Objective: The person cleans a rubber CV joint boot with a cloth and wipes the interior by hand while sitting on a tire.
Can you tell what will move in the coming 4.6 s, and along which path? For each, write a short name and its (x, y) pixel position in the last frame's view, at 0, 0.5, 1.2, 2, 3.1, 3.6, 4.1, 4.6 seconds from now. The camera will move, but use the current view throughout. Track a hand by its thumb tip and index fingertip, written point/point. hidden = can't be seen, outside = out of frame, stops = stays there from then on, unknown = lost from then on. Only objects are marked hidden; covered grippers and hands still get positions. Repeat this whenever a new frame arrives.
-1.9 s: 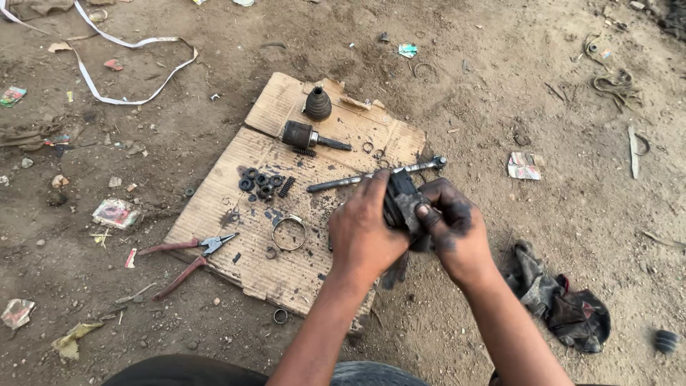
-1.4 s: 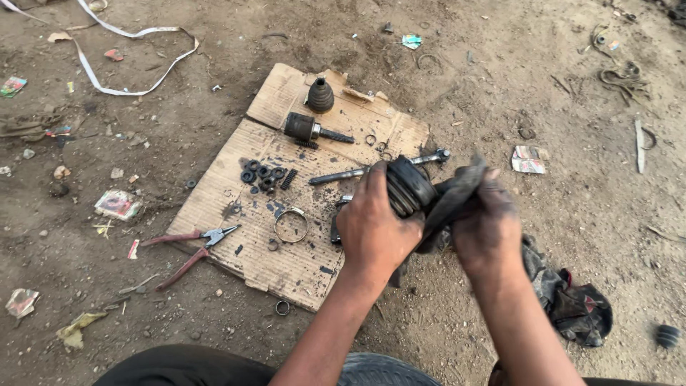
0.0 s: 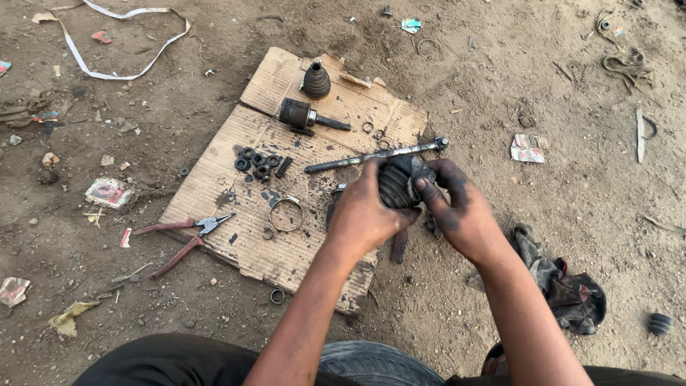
large black ribbed rubber CV boot: (396, 183) (399, 193) (377, 214) (382, 270) (350, 215) (364, 221) (371, 222) (386, 213)
small dark greasy cloth: (422, 180) (417, 194) (413, 220) (417, 273) (356, 271) (391, 267) (396, 242) (413, 231)
left hand: (412, 224)/(381, 165) (417, 221)/(391, 196) (380, 247)/(363, 220) (396, 321)/(370, 277) (355, 243)/(343, 210) (362, 253)/(356, 218) (363, 255)/(347, 196) (385, 248)/(362, 221)
right hand: (419, 184)/(420, 171) (409, 183)/(414, 191) (393, 212)/(395, 205) (413, 246)/(393, 254) (364, 226)/(384, 201) (371, 242)/(372, 232) (384, 242)/(379, 227) (410, 220)/(396, 224)

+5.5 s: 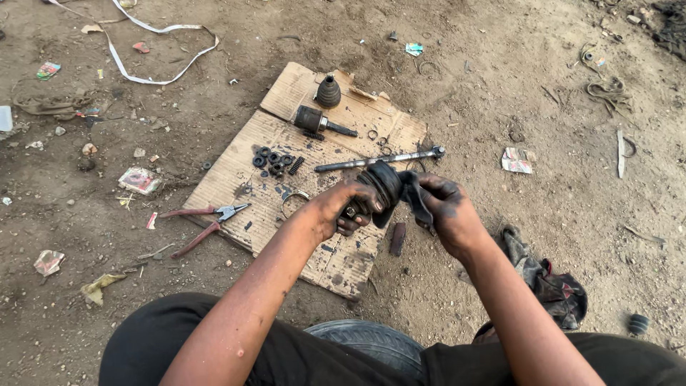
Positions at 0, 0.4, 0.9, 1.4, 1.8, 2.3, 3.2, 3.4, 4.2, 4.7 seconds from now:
large black ribbed rubber CV boot: (378, 186) (367, 181) (367, 185) (368, 187) (371, 188) (363, 187) (385, 191) (390, 198) (380, 177) (395, 179)
small dark greasy cloth: (413, 197) (384, 196) (379, 220) (392, 218) (421, 226) (379, 225) (395, 233) (395, 234) (387, 226) (397, 234)
left hand: (370, 193)/(374, 198) (364, 201)/(365, 195) (363, 208)/(353, 196) (364, 210)/(347, 182) (373, 208)/(342, 187) (373, 210)/(351, 202) (394, 222)/(374, 226) (402, 224)/(378, 222) (372, 208)/(357, 177) (384, 210)/(372, 168)
right hand: (415, 188)/(404, 182) (395, 200)/(411, 171) (392, 207)/(395, 176) (407, 190)/(424, 183) (412, 177)/(409, 178) (391, 204)/(390, 189) (405, 197)/(407, 206) (407, 186)/(399, 190) (397, 194)/(398, 198) (408, 200)/(428, 200)

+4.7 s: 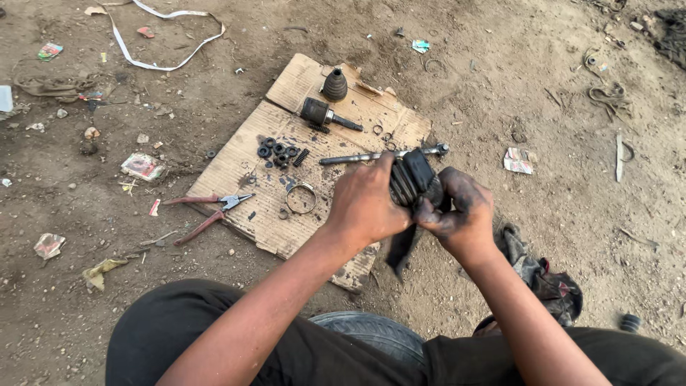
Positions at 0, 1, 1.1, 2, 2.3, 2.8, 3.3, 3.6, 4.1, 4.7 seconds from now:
large black ribbed rubber CV boot: (409, 178) (400, 162) (402, 165) (407, 193) (426, 184) (412, 187) (406, 191) (409, 193) (412, 194) (409, 187)
small dark greasy cloth: (409, 233) (452, 191) (448, 197) (414, 236) (395, 254) (438, 222) (449, 204) (448, 205) (446, 210) (390, 235)
left hand: (397, 209)/(387, 166) (412, 200)/(366, 146) (414, 203)/(368, 155) (410, 219)/(405, 210) (417, 227)/(435, 202) (407, 227)/(420, 189) (409, 234)/(409, 169) (407, 238)/(415, 181) (412, 239)/(422, 186) (409, 229)/(418, 179)
right hand: (422, 199)/(442, 200) (473, 159)/(469, 154) (463, 164)/(457, 159) (449, 211)/(440, 194) (440, 213)/(440, 197) (470, 172)/(472, 169) (470, 165)/(471, 159) (465, 164)/(467, 153) (460, 167)/(459, 157) (453, 204)/(421, 172)

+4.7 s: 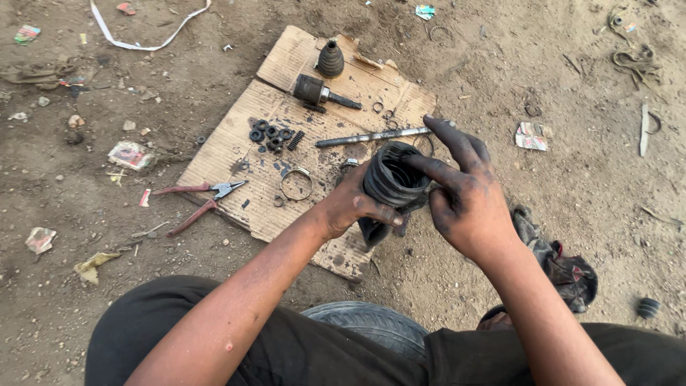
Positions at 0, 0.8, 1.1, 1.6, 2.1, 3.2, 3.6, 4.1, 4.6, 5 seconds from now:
large black ribbed rubber CV boot: (397, 177) (392, 187) (392, 183) (380, 212) (379, 213) (380, 213) (380, 211) (390, 213) (385, 209) (373, 190)
small dark greasy cloth: (377, 228) (357, 236) (372, 243) (330, 256) (358, 272) (355, 264) (352, 261) (347, 256) (374, 268) (369, 241)
left hand: (397, 222)/(408, 167) (386, 228)/(403, 188) (397, 231)/(408, 177) (355, 240)/(397, 212) (332, 241)/(398, 205) (338, 245)/(395, 212) (342, 248)/(404, 205) (367, 250)/(409, 217) (348, 251)/(403, 204) (350, 239)/(401, 188)
right hand: (443, 196)/(408, 161) (430, 206)/(394, 166) (431, 207)/(399, 163) (427, 223)/(387, 194) (422, 220)/(398, 196) (442, 208)/(402, 195) (427, 242)/(391, 204) (432, 239)/(396, 194) (426, 224)/(409, 185) (469, 199)/(481, 140)

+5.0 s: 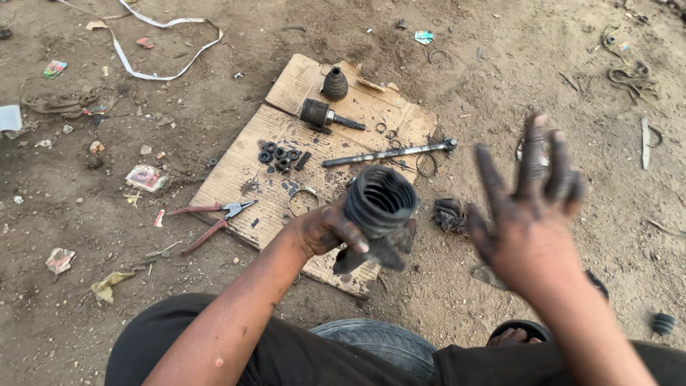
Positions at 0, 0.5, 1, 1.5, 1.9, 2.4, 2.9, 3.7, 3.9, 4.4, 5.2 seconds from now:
large black ribbed rubber CV boot: (379, 202) (390, 208) (381, 193) (389, 185) (401, 198) (398, 185) (394, 188) (379, 173) (379, 174) (397, 174) (421, 195)
small dark greasy cloth: (377, 251) (367, 203) (360, 164) (370, 208) (381, 251) (393, 262) (388, 239) (369, 235) (368, 233) (412, 239) (427, 240)
left hand: (359, 249)/(406, 199) (381, 232)/(382, 178) (356, 204)/(370, 170) (358, 212)/(358, 169) (407, 227)/(375, 157) (392, 180)/(392, 162) (391, 187)/(378, 160) (371, 169)/(377, 160) (371, 171)/(383, 162) (397, 190)/(372, 172) (407, 228)/(405, 188)

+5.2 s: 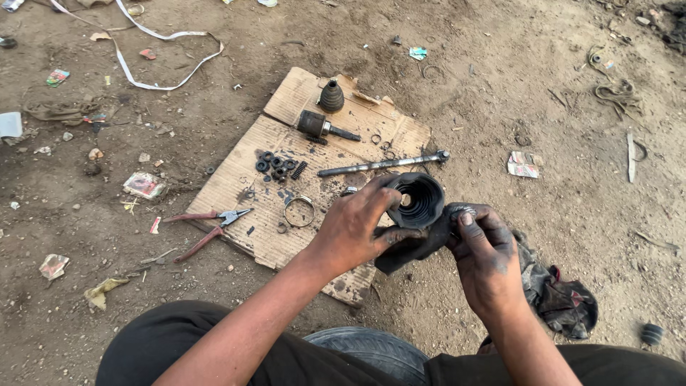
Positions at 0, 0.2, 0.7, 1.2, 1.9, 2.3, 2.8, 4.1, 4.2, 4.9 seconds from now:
large black ribbed rubber CV boot: (415, 200) (420, 207) (414, 205) (407, 204) (400, 218) (381, 205) (363, 208) (347, 176) (354, 195) (349, 189)
small dark greasy cloth: (421, 244) (418, 252) (416, 252) (434, 281) (401, 276) (396, 262) (396, 257) (397, 257) (394, 243) (384, 179)
left hand: (402, 233)/(399, 194) (399, 237)/(406, 182) (415, 247)/(414, 172) (406, 242)/(402, 172) (401, 259)/(411, 192) (381, 240)/(384, 180) (364, 213)/(369, 180) (333, 153)/(361, 156) (346, 166)/(374, 177) (324, 150)/(371, 158)
right hand: (468, 218)/(459, 214) (467, 220)/(461, 216) (465, 226)/(460, 221) (463, 219)/(463, 212) (409, 254)/(390, 222) (401, 234)/(375, 211) (399, 216)/(364, 196) (387, 190)/(394, 139) (408, 172)/(434, 118) (408, 174)/(381, 176)

